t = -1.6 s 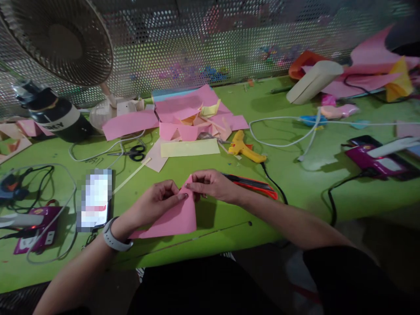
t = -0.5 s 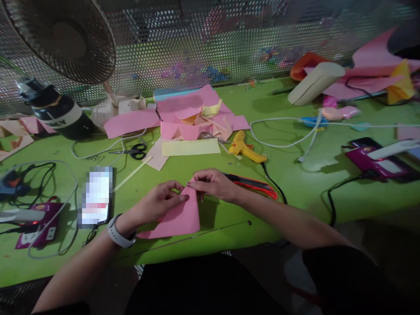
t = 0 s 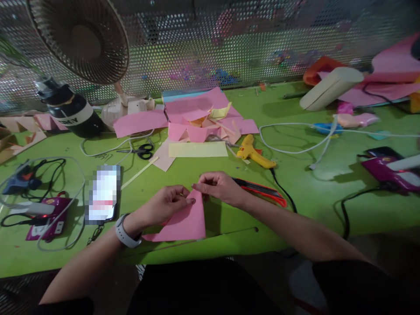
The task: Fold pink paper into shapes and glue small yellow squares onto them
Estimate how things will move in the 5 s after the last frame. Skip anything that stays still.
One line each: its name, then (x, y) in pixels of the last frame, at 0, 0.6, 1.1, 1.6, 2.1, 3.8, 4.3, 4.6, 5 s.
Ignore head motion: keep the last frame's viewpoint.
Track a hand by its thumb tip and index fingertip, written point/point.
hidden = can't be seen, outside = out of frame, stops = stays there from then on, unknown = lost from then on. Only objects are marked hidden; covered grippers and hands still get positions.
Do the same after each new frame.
pink paper folded into a triangle: (186, 221) (186, 216) (188, 220) (188, 215) (188, 220) (181, 225) (183, 226) (183, 233) (186, 234)
left hand: (197, 200)/(188, 206) (195, 193)/(190, 198) (198, 197)/(191, 202) (197, 194)/(193, 194) (199, 200)/(190, 205) (192, 187)/(185, 191) (192, 186)/(185, 190) (193, 189)/(185, 195) (193, 188)/(185, 197)

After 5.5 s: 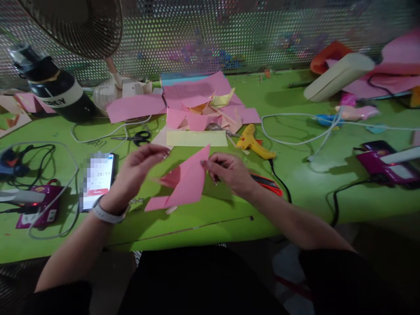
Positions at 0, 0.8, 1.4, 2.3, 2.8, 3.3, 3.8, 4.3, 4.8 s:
pink paper folded into a triangle: (188, 181) (186, 172) (181, 176) (187, 164) (184, 163) (182, 167) (179, 178) (171, 182) (179, 180)
left hand: (166, 156)/(166, 152) (177, 173)/(175, 175) (172, 170)/(168, 176) (182, 170)/(181, 169) (186, 175)/(184, 174) (148, 146)/(161, 146) (157, 163)/(156, 159) (151, 161)/(152, 157) (185, 195)/(175, 167)
right hand: (202, 165)/(206, 173) (209, 155)/(201, 163) (192, 189)/(193, 188) (199, 167)/(198, 171) (199, 164)/(198, 169) (196, 166)/(195, 169) (192, 192)/(198, 209) (183, 197)/(178, 165) (182, 196)/(179, 167)

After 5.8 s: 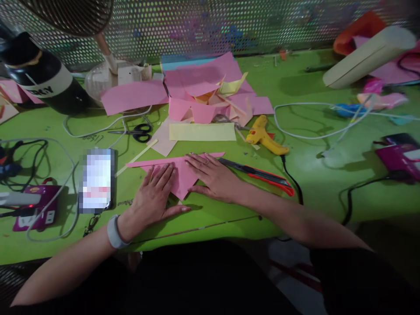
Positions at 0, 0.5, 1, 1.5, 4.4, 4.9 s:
clear plastic container: hidden hidden hidden hidden outside (287, 74)
white tool cup: hidden hidden hidden hidden (100, 113) (253, 118)
left hand: (188, 210)/(178, 169) (184, 205)/(178, 168) (173, 189)/(165, 161) (180, 195)/(166, 164) (163, 180)/(160, 171) (262, 135)/(246, 99)
right hand: (188, 191)/(183, 163) (192, 178)/(187, 157) (287, 138)/(280, 137) (213, 135)/(210, 137) unknown

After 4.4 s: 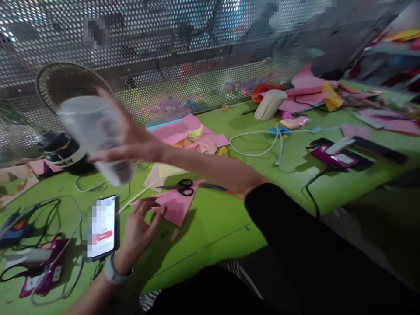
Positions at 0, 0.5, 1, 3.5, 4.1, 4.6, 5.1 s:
clear plastic container: (92, 127) (210, 134) (277, 83) (221, 170) (229, 73) (214, 92) (214, 102)
white tool cup: (118, 170) (202, 160) (214, 166) (212, 115) stops
left hand: (161, 209)/(158, 203) (220, 163)/(205, 143) (227, 177)/(224, 154) unknown
right hand: (91, 166)/(95, 92) (205, 149)/(205, 117) (269, 108)/(231, 97) (216, 175)/(218, 159) (224, 75)/(240, 62) (208, 92)/(221, 83) (211, 80)/(232, 77)

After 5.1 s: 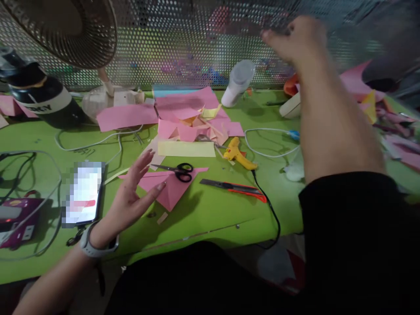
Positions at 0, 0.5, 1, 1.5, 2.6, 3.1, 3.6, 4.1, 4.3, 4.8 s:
metal tweezers: hidden hidden (206, 198) (211, 195) (219, 148) (217, 151) (211, 150) stops
left hand: (163, 186)/(154, 152) (163, 168)/(158, 148) (165, 147)/(163, 142) (165, 146)/(164, 142) (160, 154)/(159, 150) (182, 185)/(174, 161) (180, 190)/(175, 164) stops
right hand: (259, 36)/(284, 41) (186, 208)/(186, 193) (214, 192)/(212, 185) (214, 199)/(210, 194) (208, 153)/(208, 154) (204, 153)/(202, 149) (200, 148)/(200, 150) (198, 147)/(198, 151) stops

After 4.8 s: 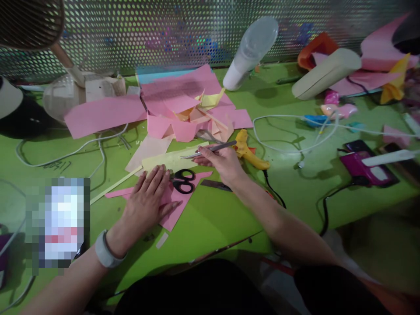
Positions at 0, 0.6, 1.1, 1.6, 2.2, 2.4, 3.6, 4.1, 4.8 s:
metal tweezers: (213, 150) (218, 153) (207, 196) (205, 228) stops
wide pale yellow paper strip: (176, 159) (176, 159) (188, 169) stops
yellow hot glue gun: (248, 152) (248, 152) (248, 152) (256, 152) (253, 152) (271, 151) (160, 229) (147, 227) (148, 227)
pink and peach zigzag folded paper: (173, 127) (173, 127) (173, 127) (174, 121) (163, 144) (160, 172) (145, 182) stops
left hand: (179, 204)/(171, 171) (180, 205)/(170, 172) (153, 158)/(142, 134) (152, 124)/(152, 111) (138, 139)/(130, 139) (131, 175)/(125, 175) (132, 206)/(123, 190) (136, 201)/(126, 195) (133, 201)/(128, 200)
right hand: (197, 148)/(197, 152) (201, 150)/(205, 155) (204, 202)/(197, 197) (251, 168)/(242, 149) (249, 159)/(254, 147) (260, 159)/(265, 147) (163, 225)/(164, 210) (154, 224)/(157, 209) (155, 225)/(159, 212)

